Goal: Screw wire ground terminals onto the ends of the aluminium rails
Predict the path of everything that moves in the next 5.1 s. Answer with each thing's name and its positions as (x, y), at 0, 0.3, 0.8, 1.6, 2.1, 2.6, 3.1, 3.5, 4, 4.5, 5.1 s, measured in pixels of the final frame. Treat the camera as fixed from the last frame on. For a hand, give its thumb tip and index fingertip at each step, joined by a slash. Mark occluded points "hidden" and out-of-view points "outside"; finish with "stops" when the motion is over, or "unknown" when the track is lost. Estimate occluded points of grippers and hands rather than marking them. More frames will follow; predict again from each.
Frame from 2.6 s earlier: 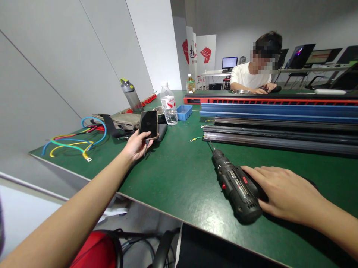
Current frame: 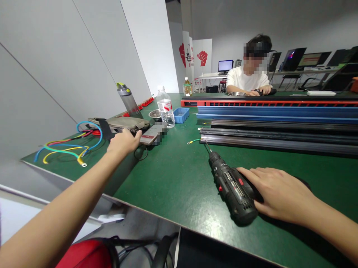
black cordless drill: (235, 191) (236, 190) (236, 190) (240, 188) (240, 188) (240, 188) (240, 188) (240, 188) (237, 188) (232, 183) (221, 183)
dark grey aluminium rail: (279, 143) (279, 143) (279, 143) (292, 143) (285, 147) stops
short green-yellow ground wire: (194, 141) (194, 141) (195, 139) (198, 135) (201, 138) (200, 139) (200, 139) (199, 139) (201, 138) (201, 137) hidden
left hand: (145, 133)/(130, 135) (182, 142)/(176, 144) (191, 140)/(192, 141) (193, 136)/(197, 137) (200, 138)/(200, 142) (199, 140)/(199, 141) (198, 139)/(199, 141) (198, 139)/(199, 142) (199, 138)/(199, 143) (199, 137)/(199, 141) (200, 137)/(202, 138)
right hand: (251, 192)/(238, 173) (252, 192)/(238, 174) (253, 195)/(239, 176) (252, 137)/(250, 124) (248, 141)/(250, 133) (251, 141)/(252, 135) (251, 140)/(251, 135) (253, 136)/(251, 134) (250, 197)/(238, 181) (246, 194)/(235, 177) (235, 198)/(235, 185)

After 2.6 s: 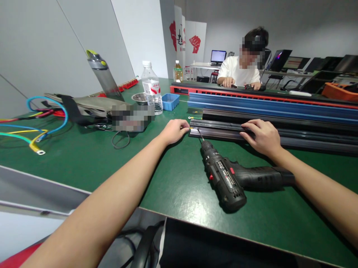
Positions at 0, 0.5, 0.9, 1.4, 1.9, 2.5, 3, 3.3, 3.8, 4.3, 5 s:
black cordless drill: (228, 177) (228, 177) (228, 177) (225, 177) (220, 173) (210, 173) (196, 181) stops
right hand: (241, 132)/(241, 127) (241, 131)/(240, 127) (244, 127)/(242, 126) (237, 186)/(226, 171) (234, 183)/(224, 167) (224, 187)/(225, 174) (214, 199)/(219, 188) (211, 202)/(217, 189) (211, 200)/(218, 186) stops

